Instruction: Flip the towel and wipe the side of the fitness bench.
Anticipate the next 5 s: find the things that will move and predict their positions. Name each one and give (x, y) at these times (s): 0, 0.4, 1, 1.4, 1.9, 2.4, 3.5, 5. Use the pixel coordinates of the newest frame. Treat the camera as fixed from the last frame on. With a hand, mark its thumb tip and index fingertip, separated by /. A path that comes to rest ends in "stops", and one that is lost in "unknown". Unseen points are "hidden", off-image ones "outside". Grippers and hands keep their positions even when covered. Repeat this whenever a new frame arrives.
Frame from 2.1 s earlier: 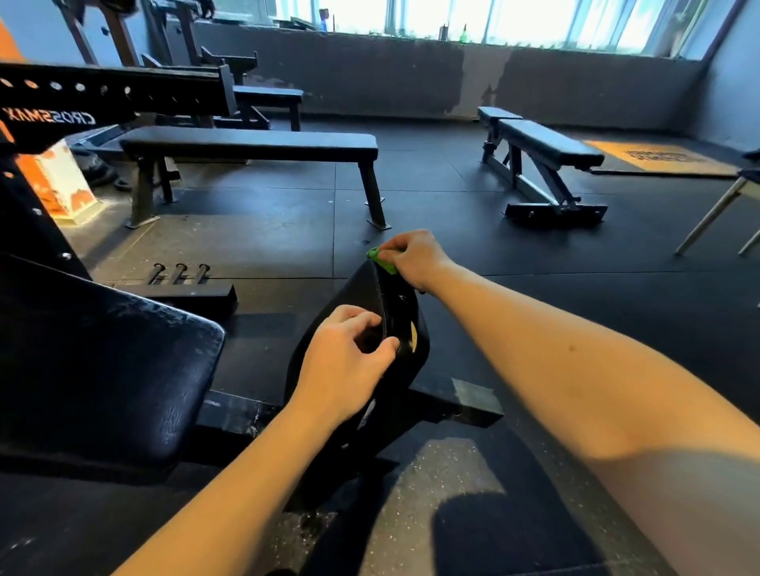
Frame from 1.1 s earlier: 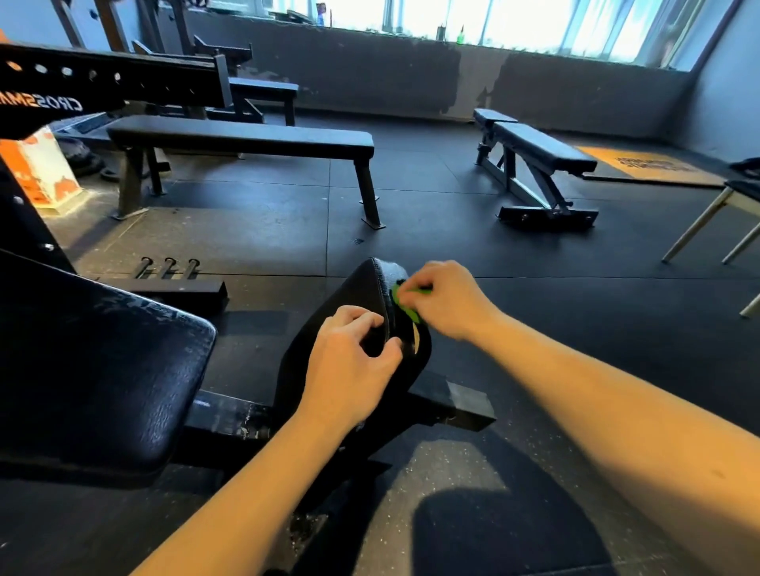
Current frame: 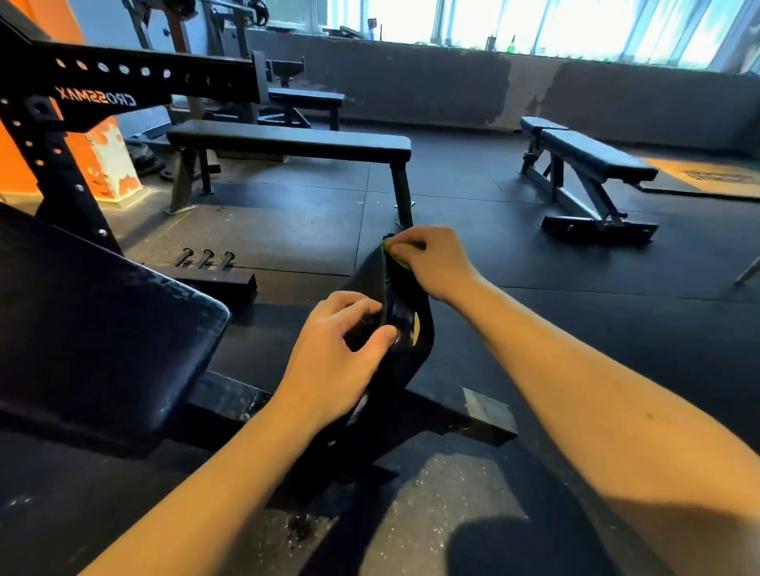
green towel: (395, 254) (418, 323) (374, 387) (403, 348) (408, 354) (374, 400) (373, 396) (261, 487)
left hand: (391, 328)/(392, 320) (366, 344)/(371, 328) (348, 382)/(353, 360) (336, 398)/(344, 374) (334, 401)/(342, 379) (326, 411)/(332, 390) (319, 425)/(316, 421) (276, 461)/(284, 453)
right hand: (396, 245)/(388, 246) (417, 305)/(403, 298) (379, 391)/(371, 374) (390, 347)/(389, 333) (395, 354)/(396, 336) (375, 400)/(365, 394) (372, 398)/(364, 386) (367, 433)/(369, 396)

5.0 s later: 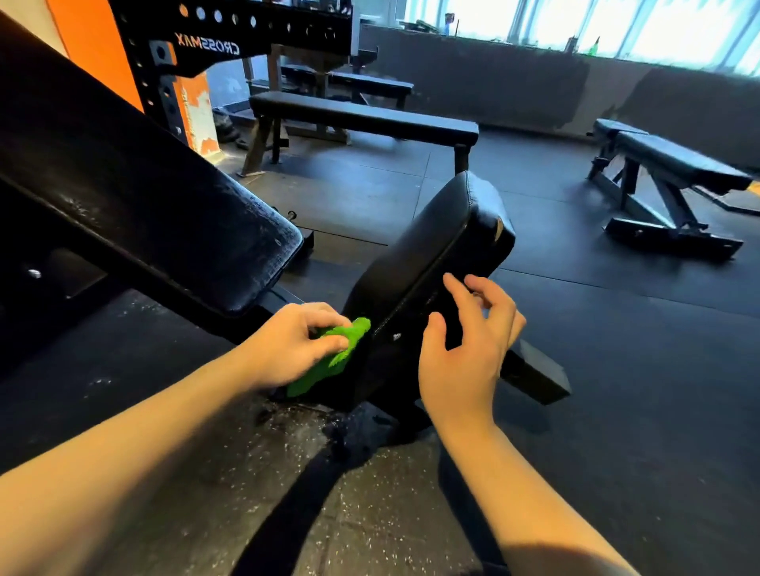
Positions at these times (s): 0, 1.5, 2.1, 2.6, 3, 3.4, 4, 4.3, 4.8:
green towel: (331, 357) (438, 311) (436, 320) (447, 306) (396, 366) (426, 310) (403, 334) (377, 365) (384, 352)
left hand: (346, 340)/(355, 333) (403, 304)/(399, 298) (400, 306)/(398, 299) (402, 304)/(399, 299) (389, 317)/(397, 299) (367, 347)/(373, 330) (363, 344)/(368, 335) stops
right hand: (439, 317)/(447, 280) (437, 306)/(434, 295) (438, 302)/(432, 293) (448, 289)/(442, 277) (389, 353)/(390, 347) (424, 310)/(437, 280) (409, 326)/(413, 319) (382, 357)/(384, 347) (393, 343)/(395, 332)

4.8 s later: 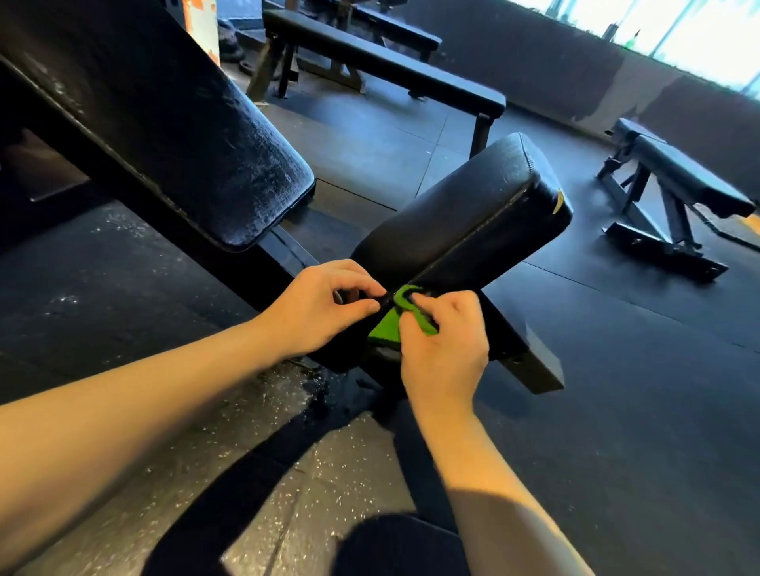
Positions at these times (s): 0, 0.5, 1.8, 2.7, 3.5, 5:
green towel: (400, 317) (393, 322) (327, 375) (323, 392) hidden outside
left hand: (375, 306)/(384, 296) (344, 328)/(344, 323) (323, 343)/(322, 332) (297, 382)/(300, 379) unknown
right hand: (412, 309)/(416, 297) (377, 331)/(390, 321) (326, 381)/(331, 373) (319, 403)/(330, 405) unknown

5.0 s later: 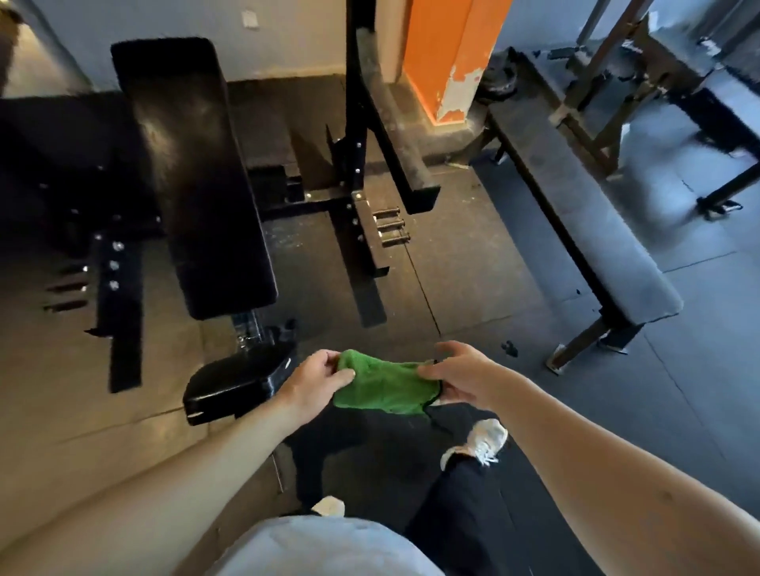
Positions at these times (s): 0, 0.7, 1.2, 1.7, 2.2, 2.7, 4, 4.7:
green towel: (385, 384) (366, 338) (347, 334) (315, 349) (272, 379) (269, 388) (261, 401) (281, 378)
left hand: (355, 373)/(348, 364) (341, 349)/(333, 359) (351, 337)/(345, 340) (312, 370)/(304, 370) (273, 398)/(260, 398) (268, 404)/(259, 399) (269, 402)/(258, 406) (278, 392)/(263, 403)
right hand: (414, 374)/(431, 350) (376, 307)/(376, 305) (355, 310)/(349, 320) (310, 345)/(304, 343) (278, 385)/(268, 380) (269, 387)/(264, 387) (262, 399)/(254, 404) (282, 377)/(276, 376)

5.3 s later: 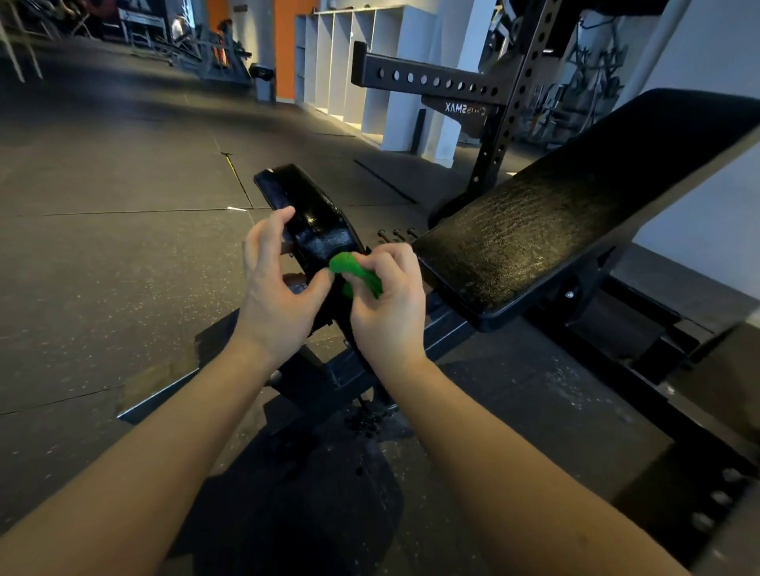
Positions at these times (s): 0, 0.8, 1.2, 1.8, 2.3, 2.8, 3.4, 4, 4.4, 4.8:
green towel: (355, 272) (398, 336) (402, 350) (395, 346) (384, 357) (361, 346) (362, 340) (389, 362) (392, 368) (413, 383)
left hand: (326, 268)/(292, 208) (331, 267)/(299, 208) (331, 268)/(298, 208) (331, 269)/(298, 210) (327, 268)/(297, 212) (328, 271)/(295, 213) (344, 282)/(295, 210) (365, 340)/(356, 273) (370, 343)/(355, 277) (369, 344)/(355, 279)
right hand: (358, 277)/(359, 270) (390, 332)/(397, 334) (397, 346)/(407, 348) (393, 344)/(399, 346) (386, 355)/(392, 354) (371, 344)/(372, 346) (377, 344)/(374, 342) (395, 356)/(398, 350) (394, 380)/(399, 361) (417, 400)/(416, 380)

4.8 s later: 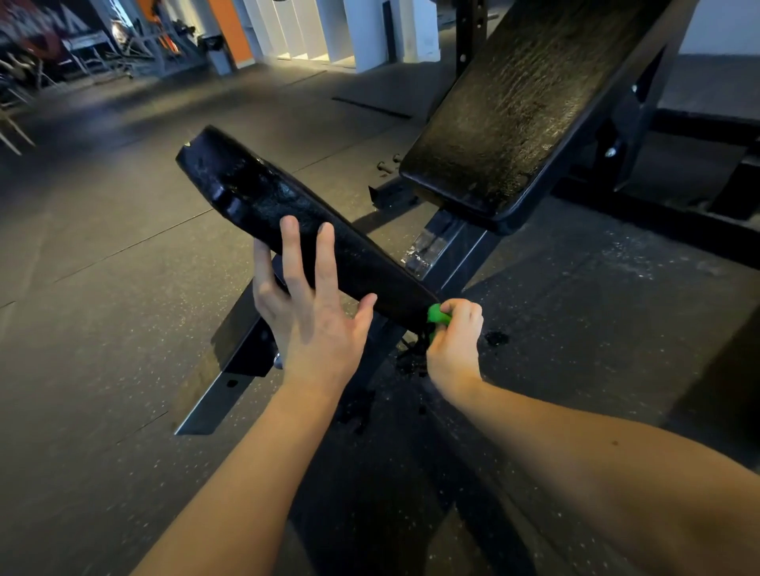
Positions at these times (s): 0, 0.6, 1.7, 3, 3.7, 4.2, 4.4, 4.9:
green towel: (438, 316) (430, 338) (432, 323) (354, 293) hidden hidden hidden hidden
left hand: (366, 295)/(318, 231) (367, 293)/(319, 230) (362, 289)/(318, 225) (264, 260)/(226, 220) unknown
right hand: (448, 331)/(440, 312) (438, 344)/(439, 332) (446, 315)/(440, 304) (362, 302)/(352, 281) unknown

